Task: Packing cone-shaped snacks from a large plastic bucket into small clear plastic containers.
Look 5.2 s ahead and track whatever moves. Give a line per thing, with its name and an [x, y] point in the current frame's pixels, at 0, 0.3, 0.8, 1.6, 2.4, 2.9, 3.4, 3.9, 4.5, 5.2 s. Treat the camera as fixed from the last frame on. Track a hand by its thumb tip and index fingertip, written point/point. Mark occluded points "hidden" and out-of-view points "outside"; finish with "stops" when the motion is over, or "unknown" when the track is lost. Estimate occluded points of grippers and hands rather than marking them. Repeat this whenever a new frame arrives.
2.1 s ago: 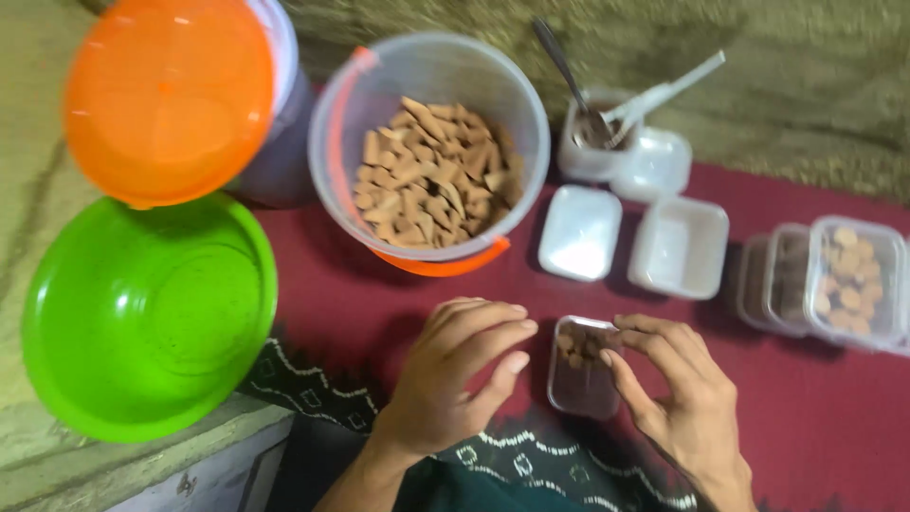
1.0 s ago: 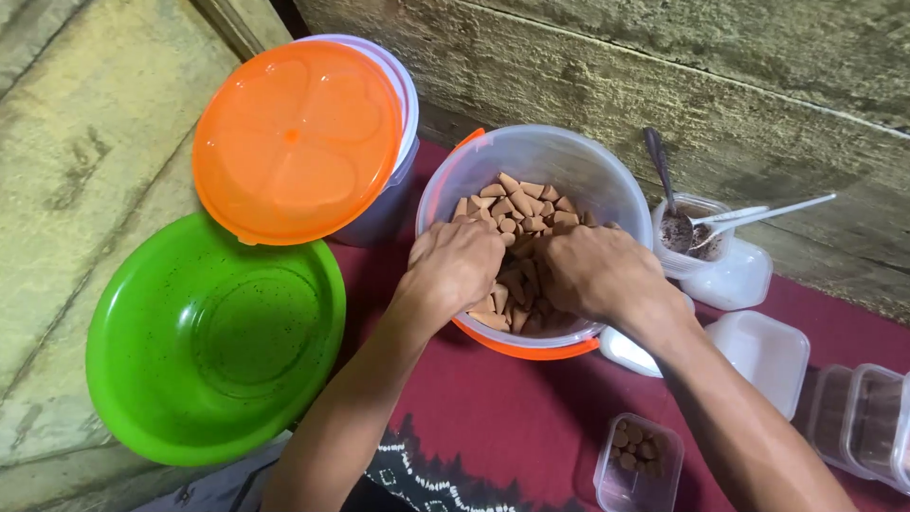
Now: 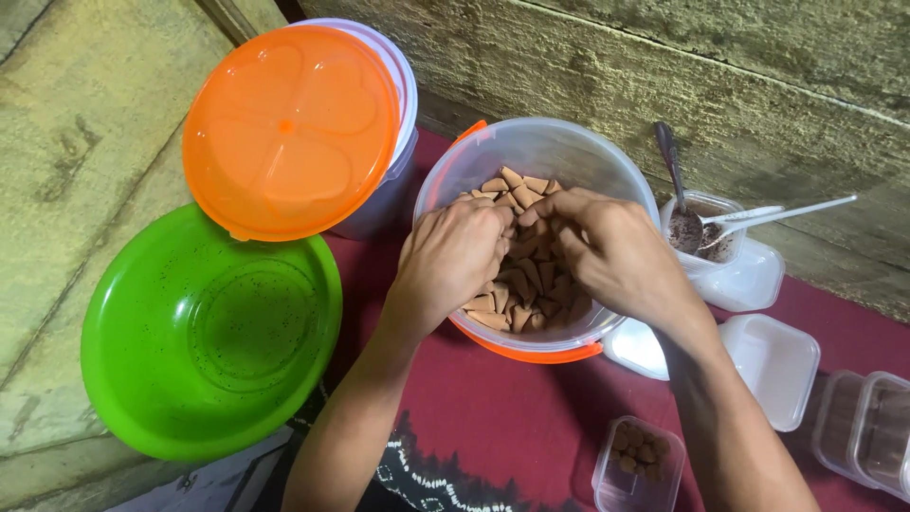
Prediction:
tan cone-shaped snack: hidden [524, 201] [527, 197] [624, 500] [630, 486] stops
tan cone-shaped snack: [529, 218] [553, 216] [574, 211] [727, 511] [691, 507] outside outside [664, 501] [658, 491] [651, 485]
left hand: [495, 240]/[495, 245] [509, 235]/[515, 231] [514, 237]/[518, 229] [615, 502]/[617, 497] [625, 490]/[628, 483] stops
right hand: [566, 231]/[535, 225] [580, 217]/[539, 201] [598, 202]/[564, 184] [746, 511]/[730, 484] outside/[694, 494] outside/[695, 502] outside/[674, 507] outside [663, 499]/[665, 500] [658, 502]/[659, 503]

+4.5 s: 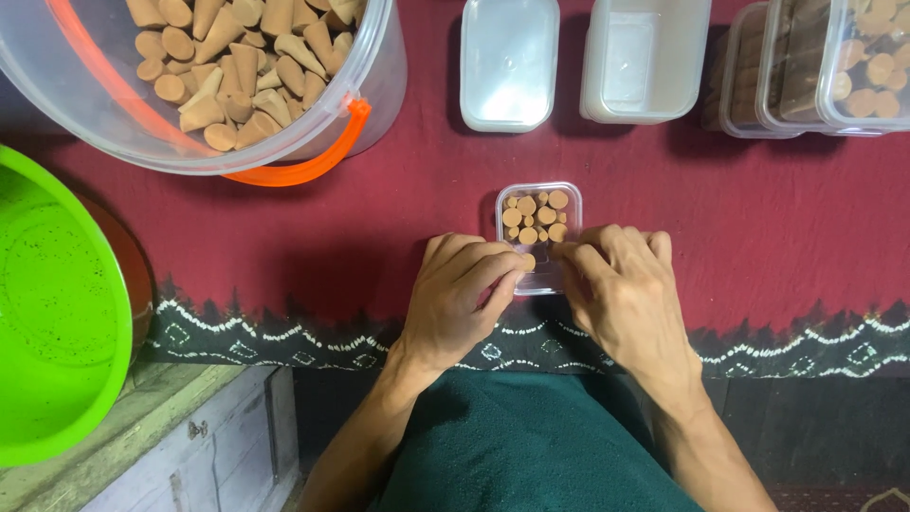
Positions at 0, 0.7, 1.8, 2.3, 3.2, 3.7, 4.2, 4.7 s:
tan cone-shaped snack: [526, 262] [526, 263] [522, 263] [538, 275] [544, 275] [548, 254] [554, 254] [559, 247]
left hand: [519, 267]/[526, 263] [518, 268]/[524, 262] [516, 266]/[521, 260] [524, 280]/[528, 277] [543, 281]/[551, 267] [551, 255]/[559, 247] [566, 255]/[564, 252] [548, 254]/[560, 253]
right hand: [563, 259]/[565, 259] [564, 263]/[565, 264] [549, 264]/[570, 222] [555, 300]/[560, 274] [561, 284]/[559, 278] [590, 249]/[590, 237] stops

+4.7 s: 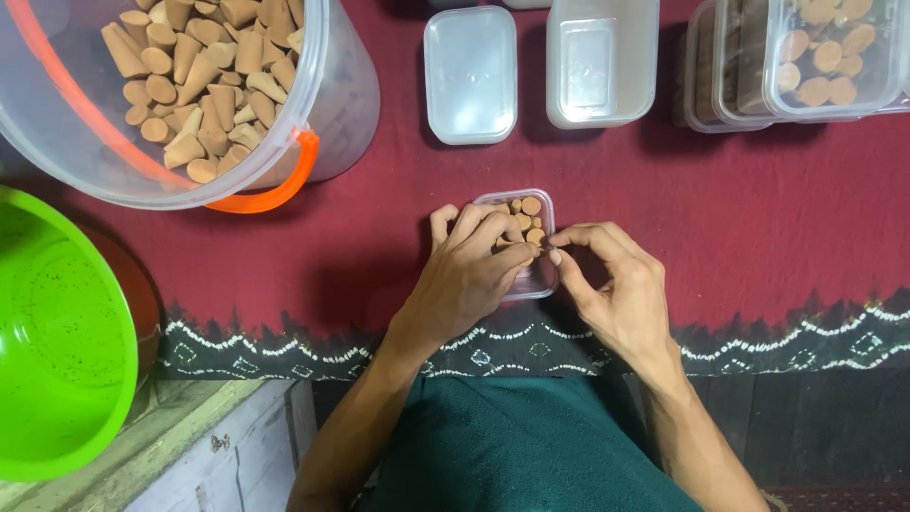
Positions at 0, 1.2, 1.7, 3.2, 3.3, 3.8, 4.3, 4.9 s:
left hand: [520, 259]/[529, 257] [506, 265]/[509, 252] [291, 328]/[282, 307] [138, 71]/[168, 90] [142, 65]/[162, 91] [121, 65]/[147, 67] [116, 66]/[127, 56] [62, 23]/[62, 7]
right hand: [551, 255]/[550, 243] [552, 255]/[555, 236] [499, 246]/[504, 236] [303, 123]/[318, 98] [300, 132]/[313, 105] [280, 76]/[306, 65] [290, 115]/[309, 94] [269, 112]/[288, 93]

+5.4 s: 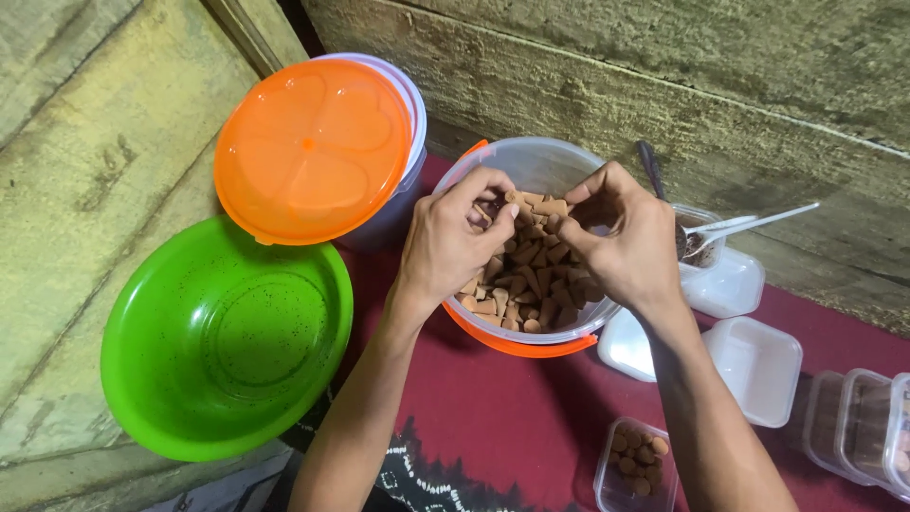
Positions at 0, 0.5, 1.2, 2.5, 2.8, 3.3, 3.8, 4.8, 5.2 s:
tan cone-shaped snack: [512, 201] [535, 217] [610, 486] [620, 469] [616, 470] [614, 465] [620, 467] [637, 476] [618, 471]
tan cone-shaped snack: [550, 208] [582, 201] [699, 501] [636, 481] [627, 474] hidden hidden hidden hidden
left hand: [515, 211]/[513, 190] [516, 213]/[523, 200] [608, 499]/[615, 480] [616, 476]/[626, 467] [612, 475]/[621, 466] [608, 472]/[619, 463] [616, 473]/[625, 465] [618, 464]/[619, 451] [608, 457]/[612, 447]
right hand: [566, 225]/[572, 202] [580, 201]/[575, 187] [689, 508]/[700, 481] [642, 486]/[642, 485] [635, 490]/[634, 482] [633, 485]/[630, 478] [631, 490]/[638, 485] [639, 488]/[648, 468] [624, 488]/[626, 470]

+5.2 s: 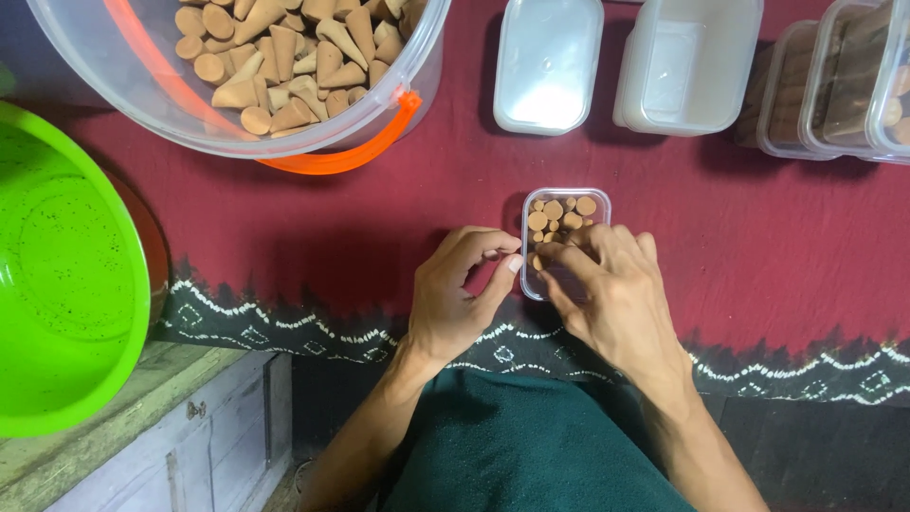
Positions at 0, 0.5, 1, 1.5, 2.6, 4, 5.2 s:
left hand: [517, 255]/[518, 243] [514, 254]/[515, 244] [519, 256]/[521, 246] [518, 255]/[519, 245] [513, 254]/[516, 246] [545, 270]/[539, 256] [562, 280]/[561, 265]
right hand: [547, 276]/[546, 257] [549, 275]/[546, 255] [556, 267]/[557, 269] [547, 264]/[549, 257] [536, 273]/[548, 257] [561, 271]/[576, 263] [575, 279]/[592, 266]

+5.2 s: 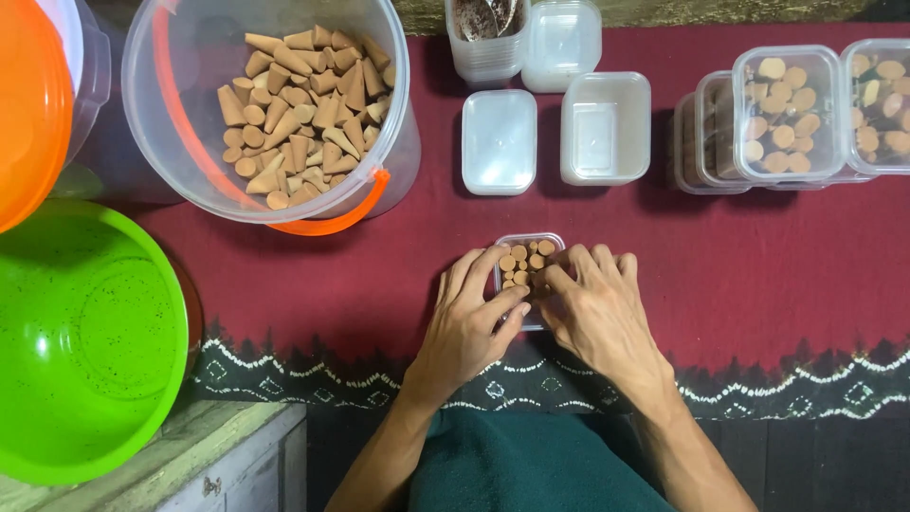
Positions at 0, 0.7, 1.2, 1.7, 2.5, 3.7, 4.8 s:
left hand: [526, 303]/[525, 290] [525, 309]/[525, 295] [521, 311]/[525, 298] [522, 309]/[520, 292] [524, 303]/[523, 292] [522, 347]/[521, 326] [302, 162]/[309, 154]
right hand: [547, 307]/[558, 293] [550, 317]/[559, 299] [552, 309]/[555, 291] [560, 311]/[567, 290] [555, 311]/[565, 294] [558, 305]/[560, 289] [340, 132]/[346, 119]

